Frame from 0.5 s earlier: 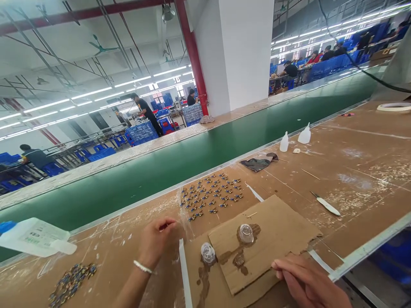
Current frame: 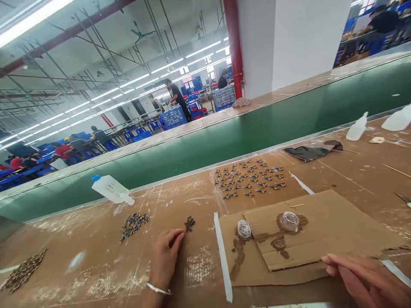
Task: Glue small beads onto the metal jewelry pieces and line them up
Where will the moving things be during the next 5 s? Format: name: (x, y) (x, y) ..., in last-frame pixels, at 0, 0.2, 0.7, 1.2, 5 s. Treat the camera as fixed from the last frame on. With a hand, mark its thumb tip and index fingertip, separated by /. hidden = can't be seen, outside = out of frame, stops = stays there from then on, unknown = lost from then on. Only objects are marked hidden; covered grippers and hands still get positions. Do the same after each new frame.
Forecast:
left hand: (182, 232)/(185, 235) (186, 232)/(188, 234) (186, 232)/(189, 237) (199, 253)/(201, 264) unknown

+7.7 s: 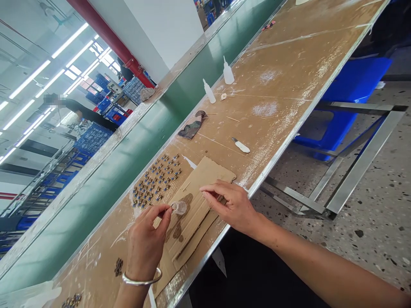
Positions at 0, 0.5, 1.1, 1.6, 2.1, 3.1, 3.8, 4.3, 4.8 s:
blue and gold metal jewelry piece: (173, 207) (166, 211) outside outside outside (129, 301) (130, 299) (128, 301) outside
left hand: (170, 210)/(170, 210) (164, 216)/(164, 217) outside outside outside outside (127, 305)/(129, 306) outside outside
right hand: (208, 194)/(201, 195) (209, 193)/(201, 194) (207, 207)/(199, 204) (173, 287)/(158, 286) (147, 307)/outside (153, 306)/(140, 304) (150, 303)/(139, 303) (149, 303)/(137, 303) outside

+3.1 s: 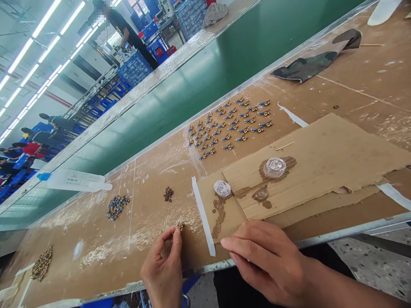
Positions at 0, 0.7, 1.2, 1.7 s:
blue and gold metal jewelry piece: (180, 226) (182, 225) (184, 227) (210, 270)
left hand: (179, 232)/(176, 232) (182, 229)/(179, 229) (182, 236)/(180, 234) (202, 276)/(207, 274)
right hand: (239, 256)/(227, 249) (239, 254)/(227, 247) (238, 253)/(225, 247) (223, 276)/(216, 273)

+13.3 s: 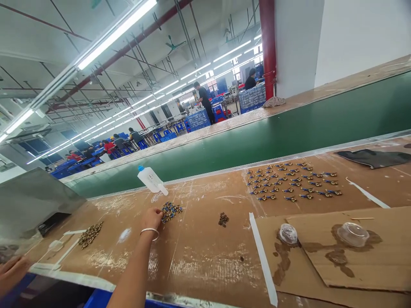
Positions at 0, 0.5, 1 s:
left hand: (166, 207)/(163, 205) (156, 202)/(154, 202) (211, 235)/(203, 230)

